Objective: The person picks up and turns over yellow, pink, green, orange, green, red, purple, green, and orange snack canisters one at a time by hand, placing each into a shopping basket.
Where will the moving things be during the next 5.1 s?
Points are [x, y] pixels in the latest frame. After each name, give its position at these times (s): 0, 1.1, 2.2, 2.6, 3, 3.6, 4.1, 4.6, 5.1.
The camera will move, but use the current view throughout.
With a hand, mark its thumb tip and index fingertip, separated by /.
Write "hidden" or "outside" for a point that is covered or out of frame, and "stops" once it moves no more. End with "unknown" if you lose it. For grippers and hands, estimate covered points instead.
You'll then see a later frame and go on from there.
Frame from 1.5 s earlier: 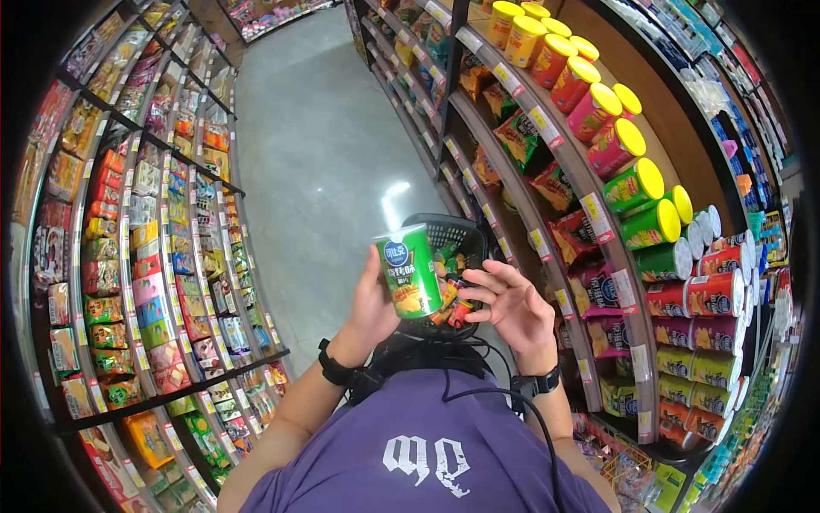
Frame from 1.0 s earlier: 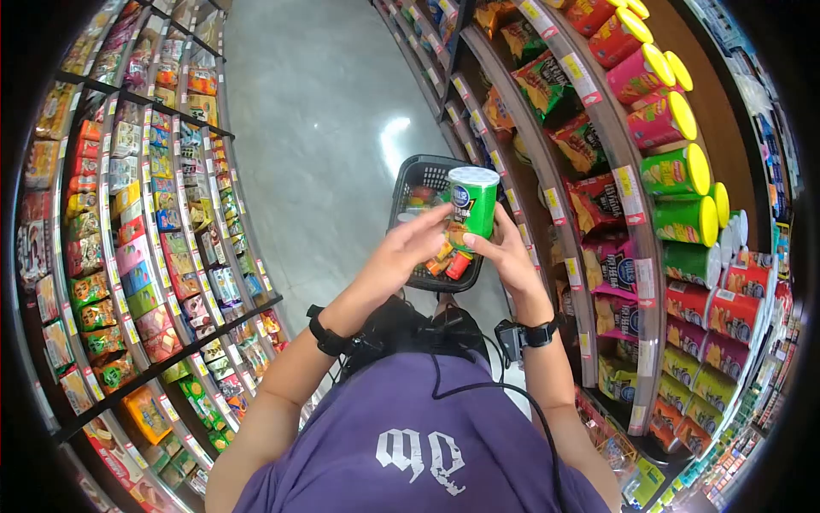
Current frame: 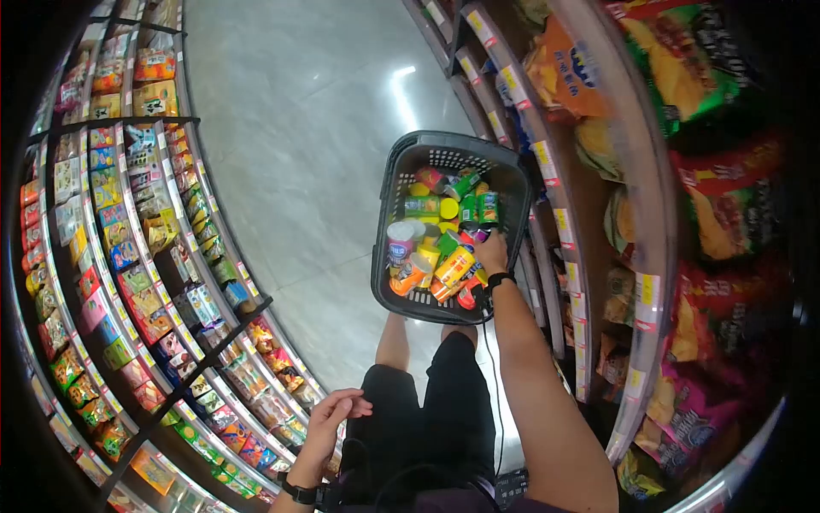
left hand: [347, 400]/[360, 393] outside outside unknown

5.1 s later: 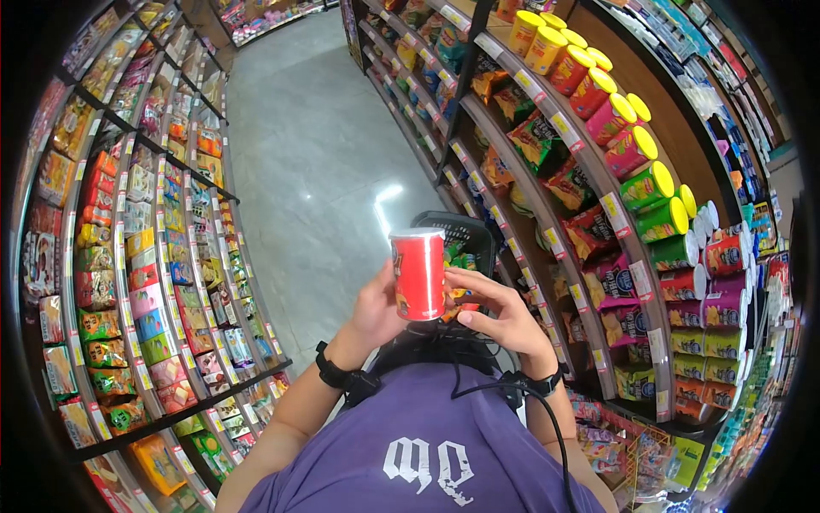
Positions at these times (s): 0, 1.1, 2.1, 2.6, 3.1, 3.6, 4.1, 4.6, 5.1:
red chip canister: [419, 273] [544, 274] [543, 274] [517, 255] [463, 280] [444, 264] hidden hidden hidden
left hand: [388, 258]/[434, 255] [508, 345]/[535, 291] [508, 345]/[532, 290] [482, 297]/[489, 259] [411, 318]/[409, 313] [410, 336]/[406, 332] [418, 299]/[421, 293] [501, 288]/[506, 287] [536, 308]/[537, 302]
right hand: [461, 318]/[448, 277] [578, 273]/[524, 257] [578, 270]/[519, 261] [531, 266]/[508, 246] [459, 281]/[461, 280] [443, 271]/[454, 266] [485, 293]/[485, 294] [592, 319]/[593, 312] [737, 335]/[755, 332]

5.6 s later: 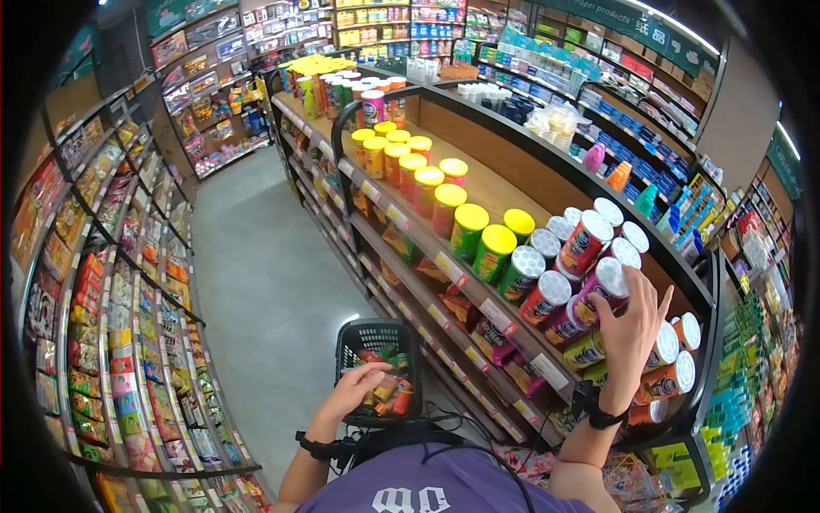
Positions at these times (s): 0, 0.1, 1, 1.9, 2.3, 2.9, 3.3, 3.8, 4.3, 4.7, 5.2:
purple chip canister: [598, 291] [599, 285] [338, 372] [244, 375] [258, 364] [272, 359] [271, 358] [299, 355] [353, 355] [363, 357] [391, 337]
left hand: [381, 374]/[391, 369] [380, 374]/[389, 369] [325, 385]/[324, 339] [201, 365]/[236, 345] [214, 351]/[254, 333] [231, 343]/[270, 328] [229, 341]/[271, 325] [260, 346]/[294, 331] [289, 388]/[325, 358] [297, 382]/[329, 355] [293, 373]/[308, 369]
right hand: [601, 299]/[628, 270] [601, 296]/[630, 262] [328, 372]/[328, 331] [300, 389]/[293, 375] [315, 391]/[308, 377] [321, 388]/[315, 375] [322, 389]/[317, 375] [328, 359]/[328, 330] [362, 337]/[342, 340] [364, 337]/[348, 337] [389, 323]/[380, 331]

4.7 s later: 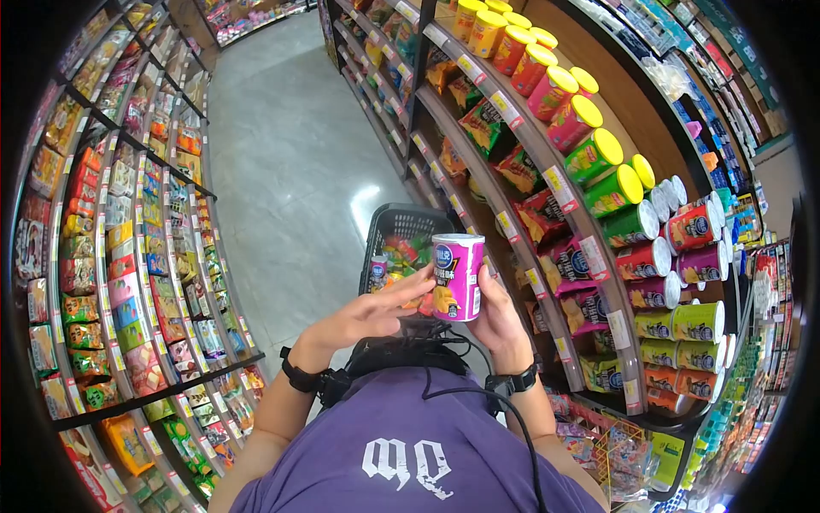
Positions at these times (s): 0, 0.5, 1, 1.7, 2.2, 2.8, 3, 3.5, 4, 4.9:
purple chip canister: [456, 277] [452, 237] [417, 274] hidden hidden hidden hidden hidden hidden hidden
lime-green chip canister: [698, 322] [698, 322] [698, 322] [698, 322] [698, 322] [698, 322] [698, 322] [695, 325] [660, 287] [388, 286]
left hand: [399, 325]/[432, 280] [359, 289]/[373, 279] [316, 304]/[325, 307] [299, 275]/[311, 279] [355, 230]/[371, 237] [453, 250]/[464, 257] [463, 258]/[474, 264] [470, 272]/[482, 280] [451, 288]/[463, 277] [382, 314]/[386, 268]
right hand: [487, 263]/[451, 252] [462, 226]/[447, 231] [411, 274]/[422, 271] [408, 269]/[417, 265] [483, 286]/[485, 281] [690, 345]/[708, 335] [706, 341]/[723, 334] [697, 341]/[715, 341] [657, 310]/[695, 290] [411, 273]/[405, 253]

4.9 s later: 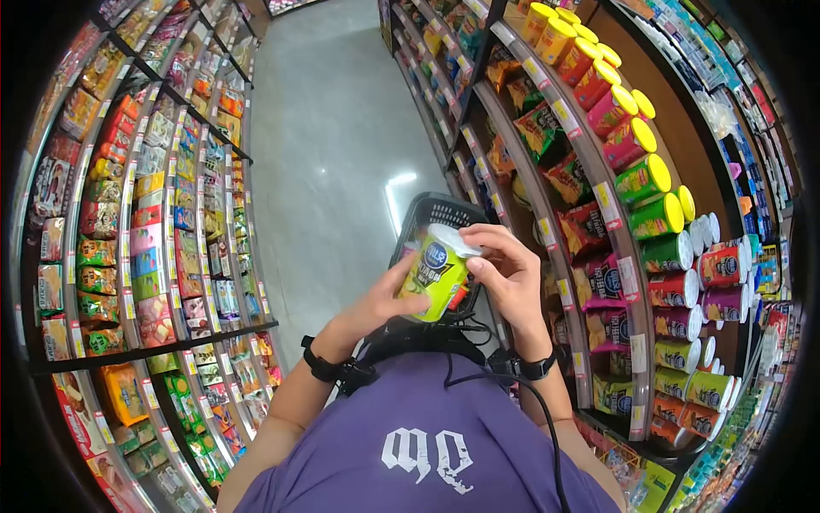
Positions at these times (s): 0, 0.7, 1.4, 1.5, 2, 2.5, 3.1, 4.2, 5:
lime-green chip canister: [437, 272] [455, 281] [457, 246] [482, 255] [496, 282] [493, 281] [510, 249] [472, 249] hidden
left hand: [432, 300]/[438, 254] [450, 310]/[456, 262] [453, 289]/[440, 223] [456, 301]/[458, 236] [461, 311]/[468, 265] [456, 312]/[464, 264] [406, 245]/[416, 239] [411, 257]/[417, 261] [502, 238]/[508, 245]
right hand: [469, 262]/[465, 242] [489, 267]/[483, 251] [475, 273]/[477, 235] [487, 272]/[479, 241] [537, 254]/[473, 253] [534, 254]/[469, 255] [522, 245]/[513, 240] [475, 286]/[477, 286] [716, 408]/[732, 408]

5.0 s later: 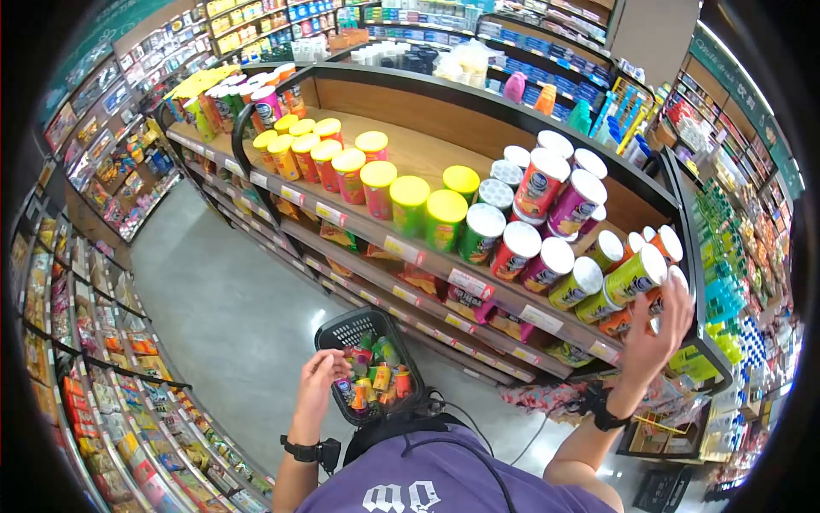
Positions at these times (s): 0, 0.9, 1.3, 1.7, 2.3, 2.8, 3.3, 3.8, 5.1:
lime-green chip canister: [634, 276] [621, 270] [597, 282] [330, 389] [296, 396] [339, 392] [366, 380] [408, 366] [412, 377]
left hand: [328, 357]/[341, 355] [276, 382]/[304, 378] [266, 390]/[292, 384] [331, 430]/[304, 379] [303, 428]/[283, 387] [347, 429]/[319, 380] [376, 415]/[347, 370] [423, 398]/[390, 358] [441, 400]/[396, 373]
right hand: [643, 297]/[661, 279] [620, 285]/[634, 268] [581, 291]/[604, 264] [341, 407]/[316, 360] [317, 430]/[300, 368] [336, 430]/[324, 388] [363, 414]/[352, 376] [412, 397]/[397, 360] [431, 407]/[402, 372]

